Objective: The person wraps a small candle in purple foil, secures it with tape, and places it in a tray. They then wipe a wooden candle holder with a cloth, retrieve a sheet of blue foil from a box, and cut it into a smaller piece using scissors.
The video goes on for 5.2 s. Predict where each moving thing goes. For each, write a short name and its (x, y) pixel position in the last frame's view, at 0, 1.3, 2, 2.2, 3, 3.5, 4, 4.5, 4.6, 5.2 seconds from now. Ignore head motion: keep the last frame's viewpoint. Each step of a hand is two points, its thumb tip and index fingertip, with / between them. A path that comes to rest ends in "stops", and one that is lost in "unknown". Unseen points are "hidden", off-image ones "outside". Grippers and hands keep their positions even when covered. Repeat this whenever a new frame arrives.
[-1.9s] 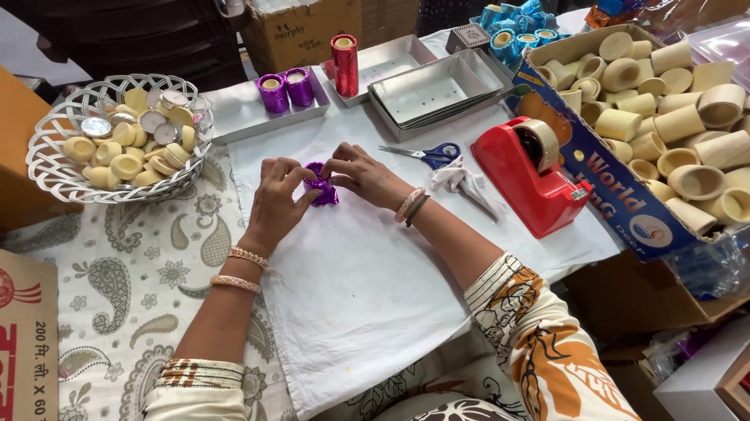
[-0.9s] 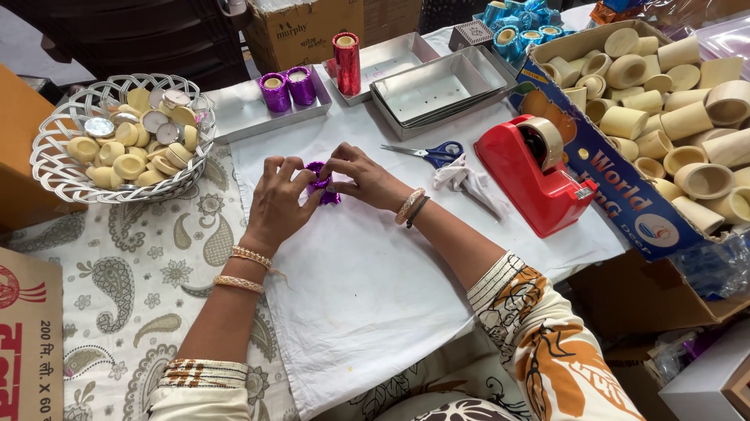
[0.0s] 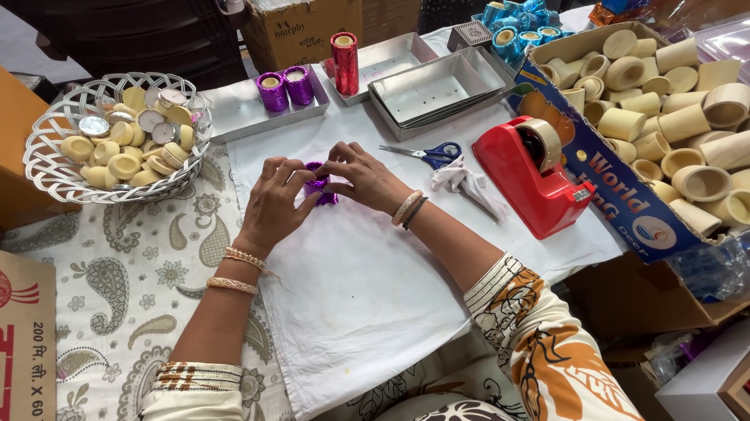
small candle wrapped in purple foil: (320, 185) (323, 185) (319, 184) (320, 185) (319, 184) (316, 163) (330, 179) (330, 183) stops
left hand: (318, 193)/(313, 176) (317, 187)/(311, 181) (318, 185)/(305, 172) (317, 192)/(311, 172) (327, 191)/(315, 151) (310, 171)/(295, 150) (326, 188)/(320, 162) (323, 177)/(318, 171) (323, 177)/(317, 169) (314, 171)/(316, 162)
right hand: (326, 191)/(317, 172) (325, 187)/(320, 177) (329, 186)/(322, 176) (328, 187)/(323, 176) (330, 175)/(326, 157) (328, 171)/(325, 140) (334, 174)/(329, 149) (331, 173)/(329, 158) (330, 172)/(328, 156) (327, 182)/(319, 166)

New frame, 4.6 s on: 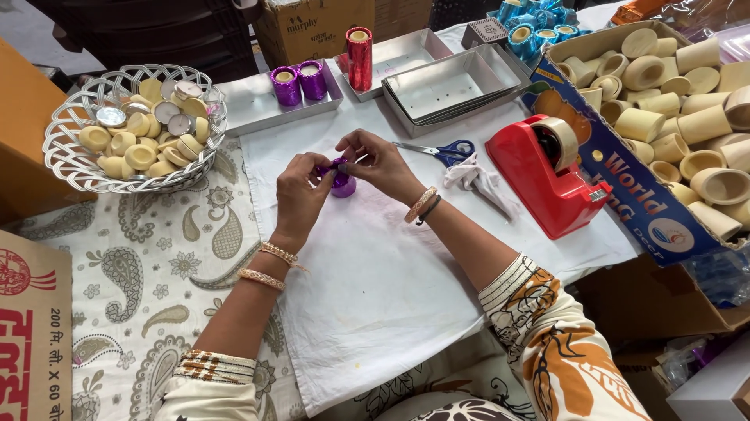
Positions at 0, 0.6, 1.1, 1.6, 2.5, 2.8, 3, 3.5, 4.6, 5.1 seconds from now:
right hand: (342, 167)/(340, 151) (339, 177)/(331, 161) (343, 177)/(338, 158) (343, 174)/(346, 151) (341, 152)/(340, 144) (337, 163)/(335, 149) (343, 146)/(345, 136) (348, 166)/(346, 142) (347, 165)/(339, 149) (347, 146)/(347, 136)

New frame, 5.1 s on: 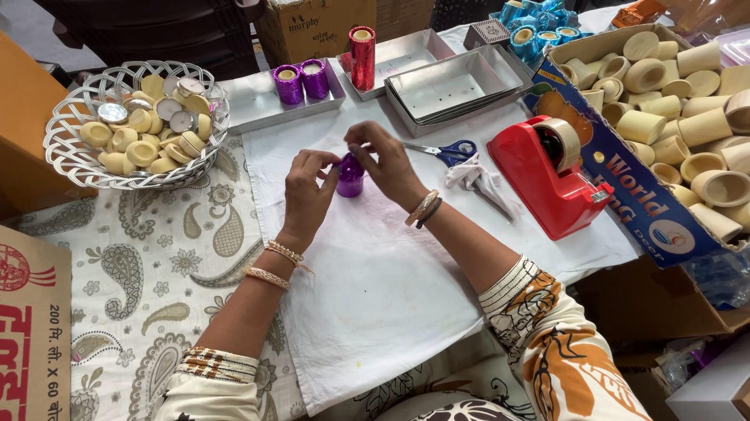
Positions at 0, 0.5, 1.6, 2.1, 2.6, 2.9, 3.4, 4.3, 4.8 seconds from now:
left hand: (339, 170)/(337, 159) (347, 175)/(334, 152) (348, 161)/(346, 155) (350, 153)/(348, 149) (335, 163)/(331, 137) (340, 168)/(336, 145) (346, 171)/(342, 144) (348, 170)/(346, 157) (346, 170)/(346, 166)
right hand: (350, 146)/(350, 137) (356, 169)/(359, 144) (355, 170)/(350, 149) (363, 174)/(346, 154) (357, 166)/(359, 149) (352, 174)/(361, 151) (352, 169)/(346, 147) (354, 165)/(353, 162) (359, 165)/(361, 158)

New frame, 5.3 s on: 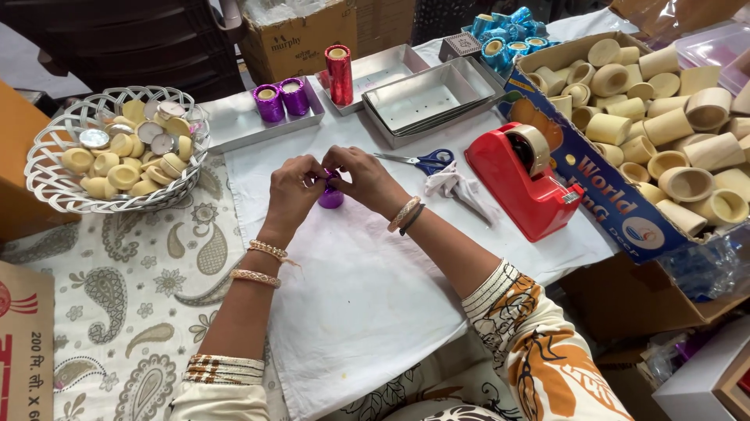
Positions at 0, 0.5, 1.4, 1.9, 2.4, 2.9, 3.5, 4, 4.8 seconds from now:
left hand: (325, 180)/(322, 175) (321, 181)/(319, 175) (328, 182)/(327, 179) (329, 191)/(329, 184) (332, 195)/(334, 176) (339, 197)/(326, 179) (325, 195)/(319, 175) (322, 193)/(319, 175) (319, 190)/(318, 173)
right hand: (329, 180)/(330, 166) (326, 180)/(327, 169) (349, 173)/(345, 161) (338, 188)/(337, 176) (340, 187)/(337, 180) (338, 191)/(335, 180) (559, 174)/(566, 168) (562, 183)/(569, 179) (570, 174)/(571, 176)

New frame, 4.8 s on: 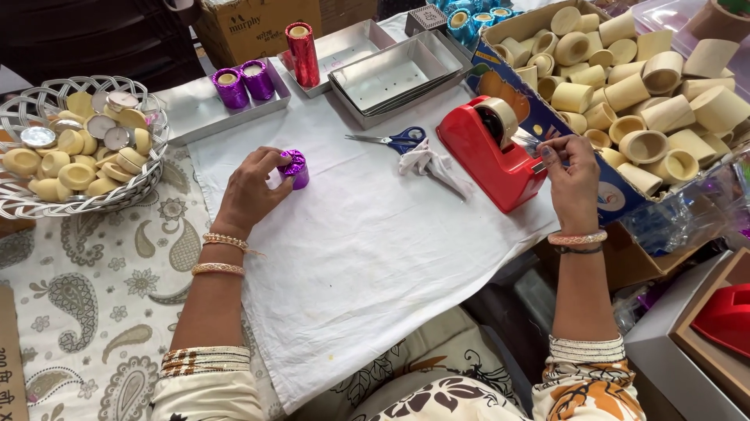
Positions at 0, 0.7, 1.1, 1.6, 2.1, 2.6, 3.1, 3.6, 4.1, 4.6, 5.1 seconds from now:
strip of clear tape: (526, 140) (533, 160) (542, 174) (543, 172) (533, 203) (319, 155) (294, 157) (296, 160) (298, 153) hidden hidden
left hand: (292, 178)/(289, 161) (290, 177)/(288, 160) (291, 178)/(288, 161) (291, 178)/(287, 161) (293, 178)/(288, 161) (294, 180)/(289, 164) (295, 180)/(288, 164) (296, 180)/(288, 155) (295, 176)/(291, 159) (303, 182)/(291, 151) (307, 184)/(293, 152)
right hand: (541, 147)/(543, 149) (544, 163)/(559, 156) (544, 172)/(553, 171) (545, 173)/(544, 175) (543, 198)/(542, 200) (322, 157)/(326, 153) (291, 152)/(297, 149) (297, 153)/(306, 132) (304, 144)/(303, 138) (307, 136)/(306, 141) (307, 164)/(304, 156)

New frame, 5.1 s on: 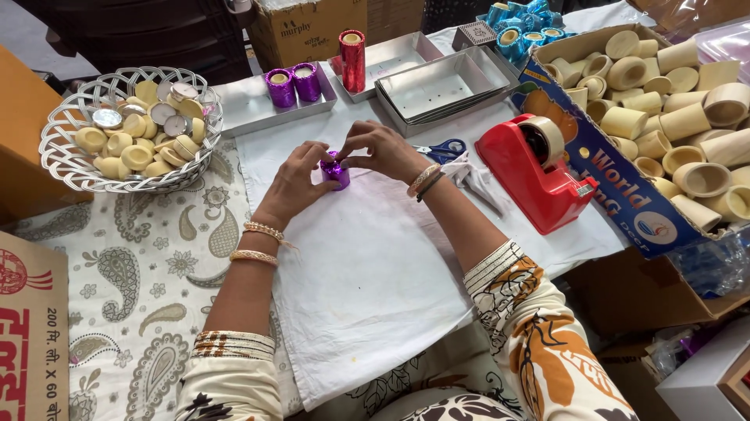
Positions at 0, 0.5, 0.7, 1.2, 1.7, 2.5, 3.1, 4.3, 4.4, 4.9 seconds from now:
strip of clear tape: hidden hidden hidden hidden hidden (568, 165) (577, 175) (581, 195) (579, 202) (434, 180)
right hand: (343, 165)/(340, 157) (352, 157)/(346, 142) (426, 136)/(422, 125) (591, 175)/(592, 167) (575, 173)/(586, 171) (578, 164)/(583, 165) (591, 176)/(611, 166) (587, 198)/(584, 198) (585, 200)/(581, 200) (438, 189)/(435, 185)

